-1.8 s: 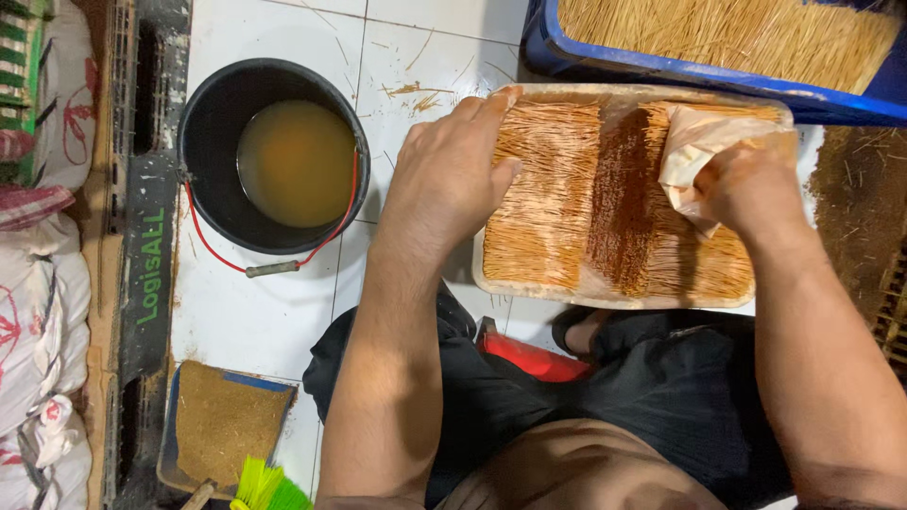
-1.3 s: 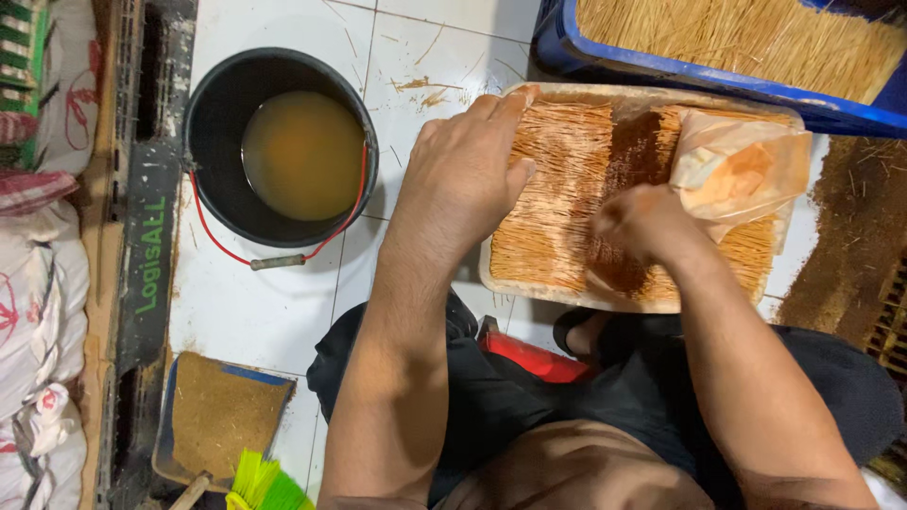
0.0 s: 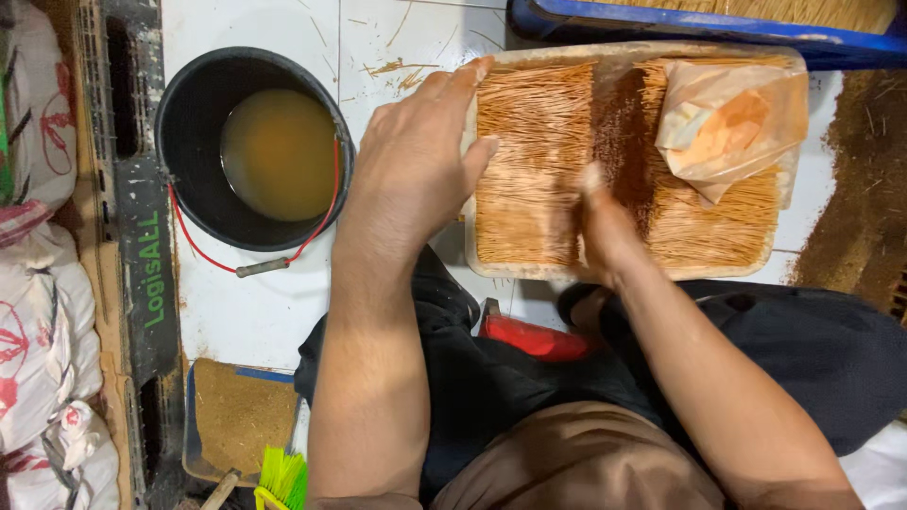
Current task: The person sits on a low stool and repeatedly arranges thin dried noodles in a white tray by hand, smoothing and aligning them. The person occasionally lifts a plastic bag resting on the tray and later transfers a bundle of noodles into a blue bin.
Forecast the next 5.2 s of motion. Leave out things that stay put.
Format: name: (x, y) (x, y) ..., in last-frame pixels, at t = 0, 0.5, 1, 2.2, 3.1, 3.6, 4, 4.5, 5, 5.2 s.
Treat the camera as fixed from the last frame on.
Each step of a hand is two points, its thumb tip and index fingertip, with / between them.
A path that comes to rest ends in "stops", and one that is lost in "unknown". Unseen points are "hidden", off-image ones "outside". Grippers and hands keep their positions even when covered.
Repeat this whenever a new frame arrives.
left hand: (495, 143)/(480, 55) (494, 144)/(479, 59) (491, 140)/(479, 54) (484, 149)/(468, 60) (486, 147)/(472, 56) (493, 143)/(477, 52) (490, 145)/(480, 56) (489, 147)/(470, 63) stops
right hand: (603, 165)/(593, 180) (592, 222)/(591, 207) (534, 234)/(540, 200) (552, 106)/(561, 83) (618, 85)/(598, 96) (626, 129)/(610, 145) (599, 186)/(578, 194) (536, 249)/(537, 212) (538, 260)/(527, 233) (527, 264)/(525, 220)

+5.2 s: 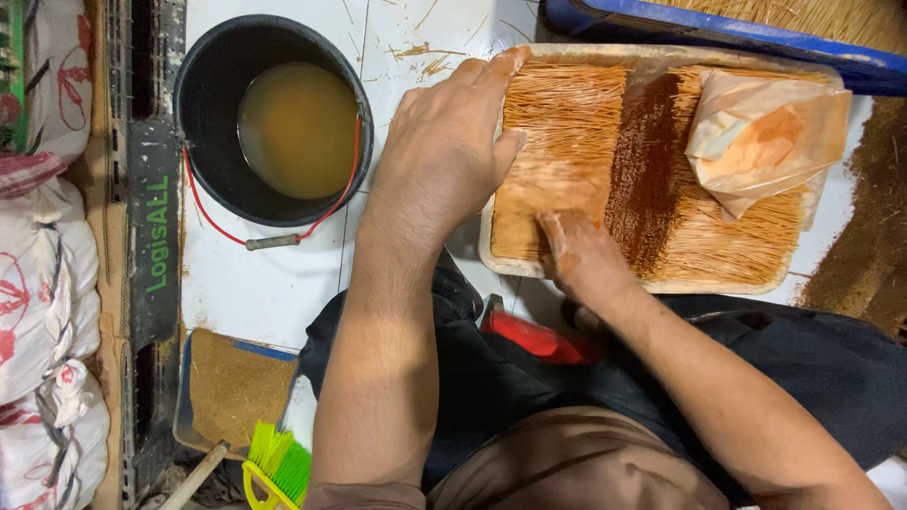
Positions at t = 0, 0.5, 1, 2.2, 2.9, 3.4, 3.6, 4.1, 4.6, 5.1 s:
left hand: (516, 137)/(512, 49) (517, 140)/(508, 54) (521, 138)/(515, 49) (529, 171)/(531, 110) (525, 154)/(533, 92) (523, 142)/(533, 93) (526, 146)/(534, 96) (527, 140)/(539, 91) (540, 149)/(539, 91) (542, 150)/(540, 95)
right hand: (542, 258)/(544, 214) (552, 258)/(541, 220) (544, 240)/(536, 203) (541, 254)/(543, 232) (560, 203)/(552, 178) (554, 200)/(549, 167) (547, 200)/(550, 161) (550, 214)/(557, 162) (563, 154)/(553, 119) (560, 146)/(566, 122)

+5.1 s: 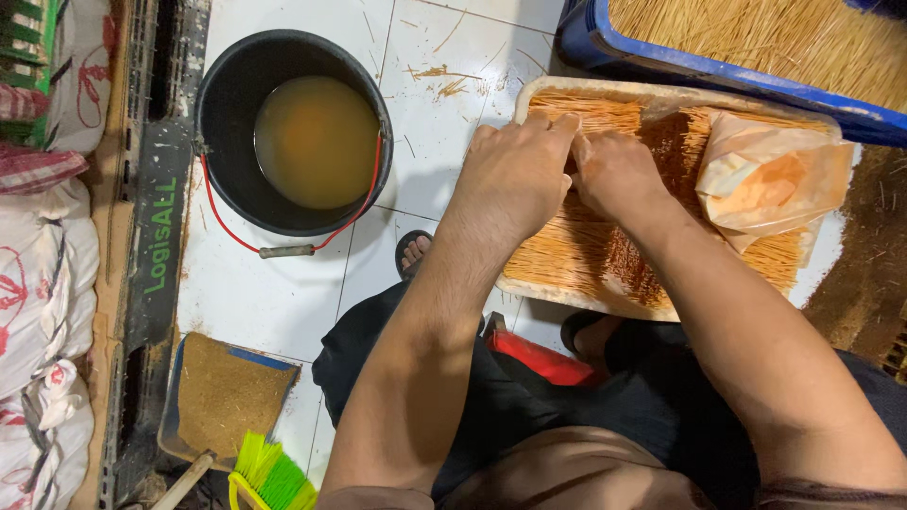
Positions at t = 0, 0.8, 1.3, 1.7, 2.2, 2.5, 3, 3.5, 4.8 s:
left hand: (566, 179)/(567, 128) (559, 181)/(559, 124) (548, 179)/(557, 119) (554, 180)/(556, 116) (556, 175)/(558, 114) (560, 177)/(554, 116) stops
right hand: (573, 174)/(579, 152) (589, 192)/(584, 181) (654, 169)/(646, 160) (666, 166)/(643, 180) (556, 186)/(573, 141) (574, 189)/(582, 168) (575, 193)/(580, 180) (563, 174)/(582, 129) (581, 170)/(582, 142)

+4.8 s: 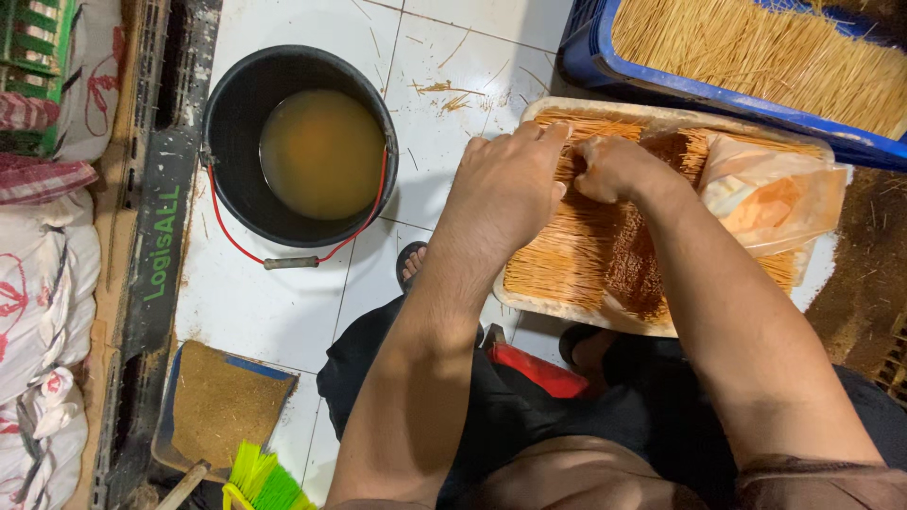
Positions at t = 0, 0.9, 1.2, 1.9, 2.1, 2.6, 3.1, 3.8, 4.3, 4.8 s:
right hand: (580, 183)/(581, 156) (599, 182)/(582, 135) (607, 154)/(601, 131) (593, 177)/(595, 152) (594, 173)/(598, 154) (516, 226)/(531, 164) (675, 151)/(639, 146) (666, 182)/(628, 181) (611, 259)/(609, 243) (605, 278)/(629, 249)

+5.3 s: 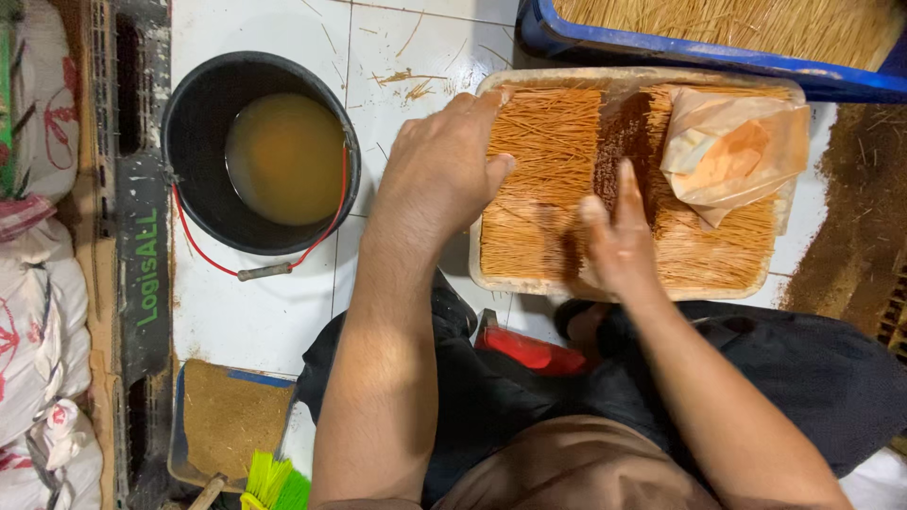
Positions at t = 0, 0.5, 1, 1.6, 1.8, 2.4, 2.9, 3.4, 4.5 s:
right hand: (586, 202)/(632, 161) (504, 226)/(518, 171) (565, 140)/(555, 134) (500, 163)/(529, 102) (511, 159)/(540, 104) (621, 77)/(605, 81) (597, 110)/(600, 97) (562, 112)/(549, 101) (619, 101)/(627, 86)

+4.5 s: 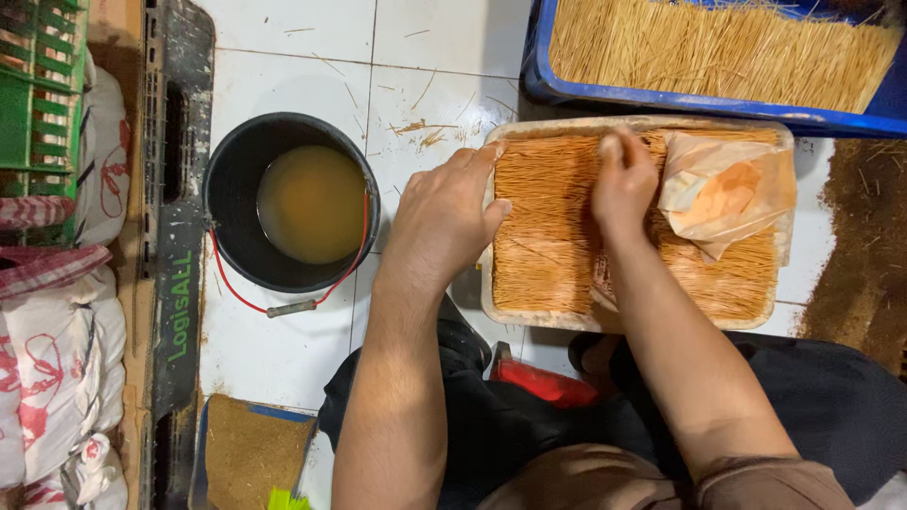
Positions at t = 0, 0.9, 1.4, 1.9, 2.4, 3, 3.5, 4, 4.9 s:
plastic bag of orange powder: (724, 190) (724, 190) (724, 190) (724, 190) (705, 179) (720, 190) stops
right hand: (607, 145)/(614, 131) (618, 144)/(614, 159) (618, 176)/(608, 190) (595, 216)/(613, 193) (684, 202)/(700, 196) (605, 194)/(608, 188) (568, 201)/(572, 196) (537, 207)/(538, 196) (548, 162)/(555, 150)

